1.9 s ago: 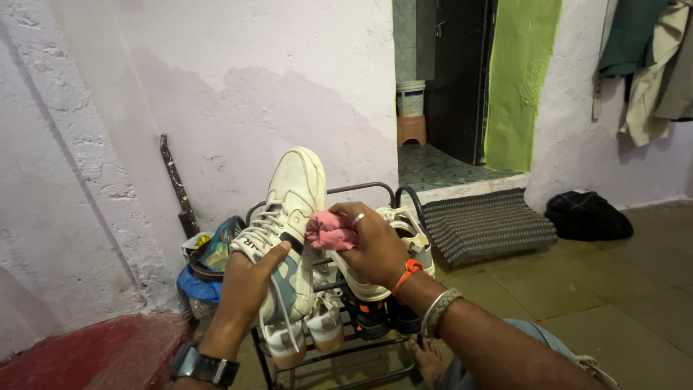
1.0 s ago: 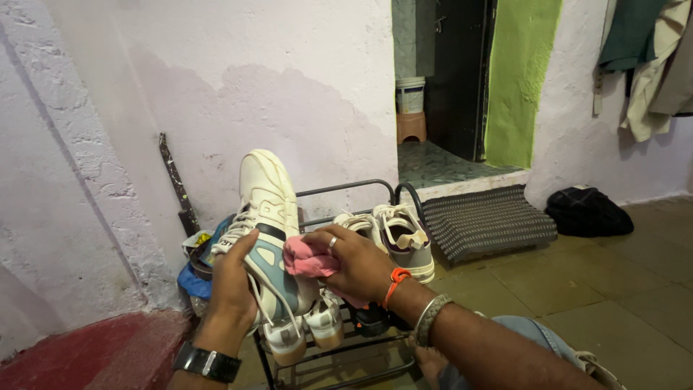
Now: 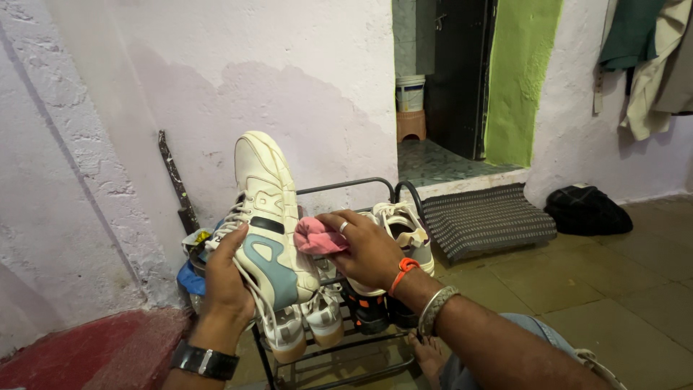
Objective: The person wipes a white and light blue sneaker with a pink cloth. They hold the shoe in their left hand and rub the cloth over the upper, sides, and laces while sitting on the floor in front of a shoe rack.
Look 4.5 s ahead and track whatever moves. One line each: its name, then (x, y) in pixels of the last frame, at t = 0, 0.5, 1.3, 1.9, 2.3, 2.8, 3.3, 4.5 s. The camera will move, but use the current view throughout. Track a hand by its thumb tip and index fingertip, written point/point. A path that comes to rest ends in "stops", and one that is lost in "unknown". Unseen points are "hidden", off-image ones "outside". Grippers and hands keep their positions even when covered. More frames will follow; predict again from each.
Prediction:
white and light blue sneaker: (267, 220) (261, 221) (276, 227) (286, 227) (248, 225) (229, 229) (225, 226) (271, 225)
pink cloth: (318, 237) (302, 266) (304, 266) (296, 258) (294, 272) (294, 278) (297, 265) (301, 271)
left hand: (242, 227)/(260, 220) (233, 224)/(260, 216) (254, 223)/(279, 221) (259, 221)/(292, 229) (213, 221)/(243, 206) (193, 234)/(214, 214) (194, 238)/(205, 226) (226, 214)/(280, 212)
right hand: (333, 257)/(320, 218) (318, 285)/(296, 243) (323, 271)/(293, 244) (319, 280)/(299, 237) (315, 285)/(290, 251) (317, 288)/(286, 260) (311, 282)/(293, 249) (327, 273)/(293, 252)

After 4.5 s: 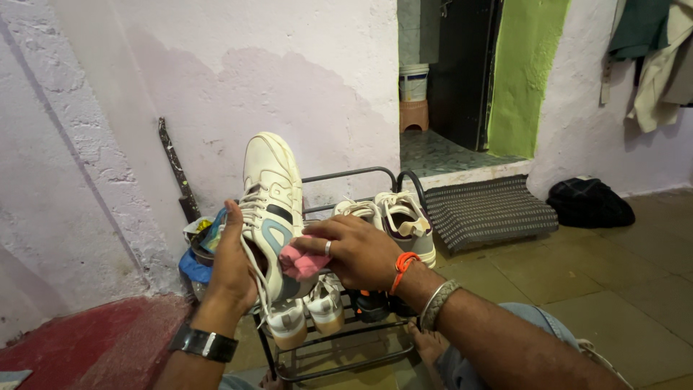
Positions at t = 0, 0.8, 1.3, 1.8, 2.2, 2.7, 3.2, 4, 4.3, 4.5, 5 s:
white and light blue sneaker: (272, 213) (283, 221) (283, 223) (278, 220) (269, 218) (278, 218) (281, 222) (277, 218) (268, 209) (273, 207) (280, 212)
pink cloth: (302, 260) (302, 246) (307, 233) (308, 239) (290, 272) (302, 254) (308, 240) (306, 241) (308, 242) (309, 239) (306, 227)
left hand: (226, 201)/(281, 200) (258, 211)/(297, 236) (259, 212)/(298, 242) (243, 207)/(286, 225) (228, 208)/(275, 210) (238, 205)/(279, 211) (245, 212)/(283, 229) (234, 207)/(279, 218) (212, 205)/(263, 199) (221, 206)/(266, 208) (244, 209)/(261, 246)
right hand: (328, 262)/(294, 240) (320, 254)/(298, 227) (326, 246)/(306, 216) (323, 254)/(304, 224) (314, 279)/(282, 253) (323, 260)/(296, 235) (326, 249)/(304, 222) (318, 253)/(301, 229) (323, 253)/(301, 232) (327, 247)/(304, 228) (324, 240)/(308, 212)

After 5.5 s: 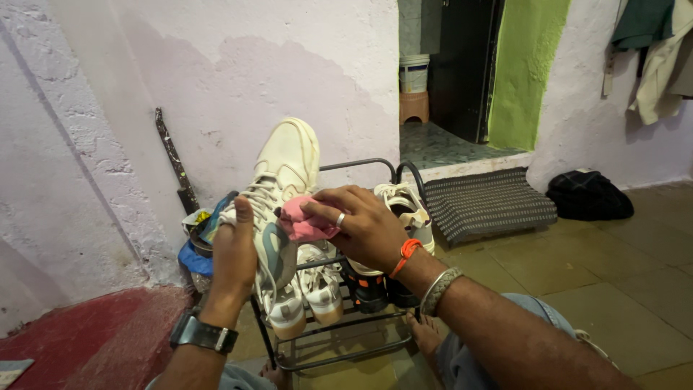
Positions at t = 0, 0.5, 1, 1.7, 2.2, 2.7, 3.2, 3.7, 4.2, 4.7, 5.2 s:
white and light blue sneaker: (278, 199) (269, 200) (281, 208) (271, 202) (280, 215) (276, 208) (282, 215) (284, 218) (281, 214) (282, 213) (290, 219)
pink cloth: (306, 220) (310, 223) (311, 211) (315, 219) (314, 206) (315, 217) (314, 213) (321, 203) (313, 213) (327, 201) (329, 193)
left hand: (238, 199)/(263, 229) (208, 195)/(259, 191) (246, 199)/(258, 244) (217, 196)/(263, 200) (243, 200)/(254, 247) (228, 195)/(262, 234) (245, 202)/(250, 251) (253, 204)/(252, 253) (244, 200)/(253, 250) (243, 201)/(255, 248) (272, 207)/(276, 226)
right hand: (324, 233)/(306, 207) (324, 234)/(308, 212) (324, 225)/(312, 197) (324, 228)/(312, 208) (325, 219)/(315, 194) (328, 226)/(312, 208) (327, 225)/(313, 203) (335, 216)/(321, 193) (326, 226)/(313, 204) (340, 216)/(328, 192) (342, 208)/(334, 181)

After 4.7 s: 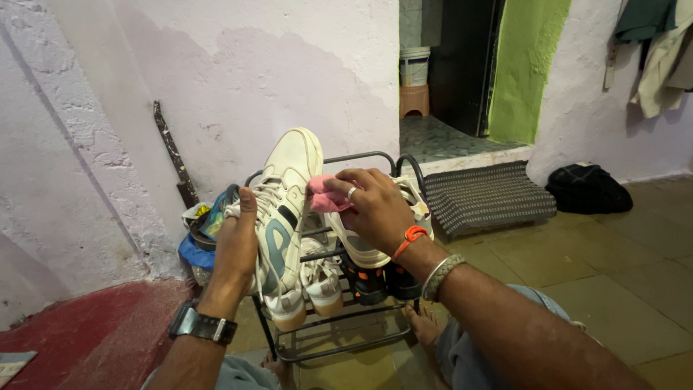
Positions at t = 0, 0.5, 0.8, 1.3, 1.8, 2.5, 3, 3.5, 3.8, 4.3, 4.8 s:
white and light blue sneaker: (281, 206) (290, 213) (291, 212) (286, 208) (292, 200) (280, 205) (260, 193) (250, 191) (257, 194) (266, 198) (272, 204)
pink cloth: (327, 194) (329, 185) (326, 188) (317, 200) (303, 218) (289, 243) (287, 251) (289, 252) (293, 249) (301, 241) (306, 232)
left hand: (243, 194)/(255, 241) (271, 200)/(276, 220) (277, 202)/(274, 222) (270, 200)/(270, 229) (249, 195)/(296, 212) (210, 187)/(279, 188) (175, 191)/(245, 173) (159, 195)/(230, 173) (167, 191)/(240, 172) (183, 187)/(254, 179) (188, 185)/(259, 180)
right hand: (340, 209)/(328, 185) (341, 200)/(333, 174) (346, 204)/(331, 177) (323, 214)/(317, 191) (313, 233)/(301, 208) (307, 260)/(283, 233) (301, 263)/(284, 239) (301, 260)/(283, 243) (307, 258)/(290, 240) (318, 248)/(296, 229) (321, 240)/(298, 219)

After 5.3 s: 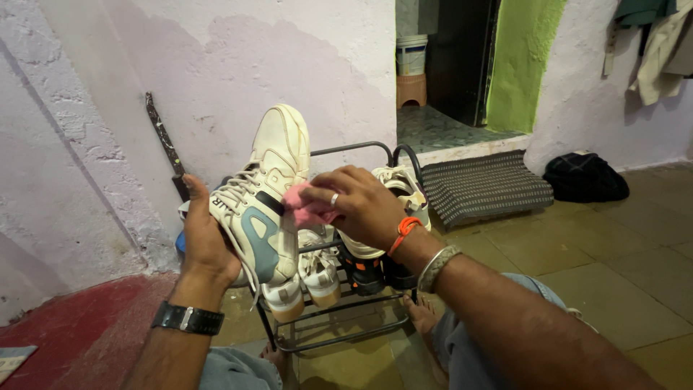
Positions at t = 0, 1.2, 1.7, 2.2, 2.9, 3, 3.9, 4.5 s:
white and light blue sneaker: (269, 195) (276, 192) (285, 193) (286, 201) (237, 190) (241, 187) (275, 189) (214, 190)
pink cloth: (307, 206) (294, 207) (286, 225) (326, 171) (287, 245) (296, 230) (316, 203) (285, 235)
left hand: (181, 176)/(253, 171) (210, 177)/(274, 179) (223, 183)/(289, 194) (227, 181)/(285, 182) (155, 191)/(220, 169) (157, 190)/(222, 169) (211, 180)/(262, 171) (146, 201)/(195, 173)
right hand: (318, 216)/(304, 194) (299, 229)/(293, 191) (303, 246)/(285, 208) (328, 190)/(333, 151) (301, 264)/(275, 224) (299, 249)/(288, 204) (313, 206)/(330, 173) (292, 262)/(285, 207)

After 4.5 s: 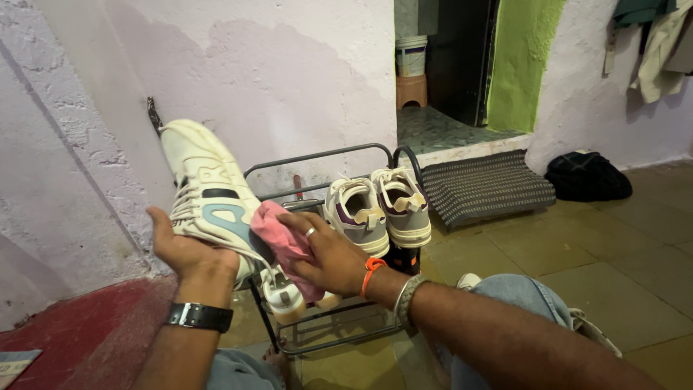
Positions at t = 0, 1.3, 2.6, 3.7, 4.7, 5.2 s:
white and light blue sneaker: (213, 196) (222, 198) (254, 190) (220, 199) (298, 200) (237, 211)
pink cloth: (284, 241) (276, 221) (287, 205) (269, 232) (341, 162) (301, 238)
left hand: (145, 208)/(194, 179) (164, 204)/(209, 176) (215, 185)/(265, 170) (169, 208)/(206, 181) (265, 189)/(299, 190) (197, 197)/(227, 176)
right hand: (290, 267)/(283, 213) (289, 243)/(283, 198) (295, 226)/(296, 180) (284, 264)/(276, 219) (335, 173)/(357, 138) (295, 255)/(300, 208)

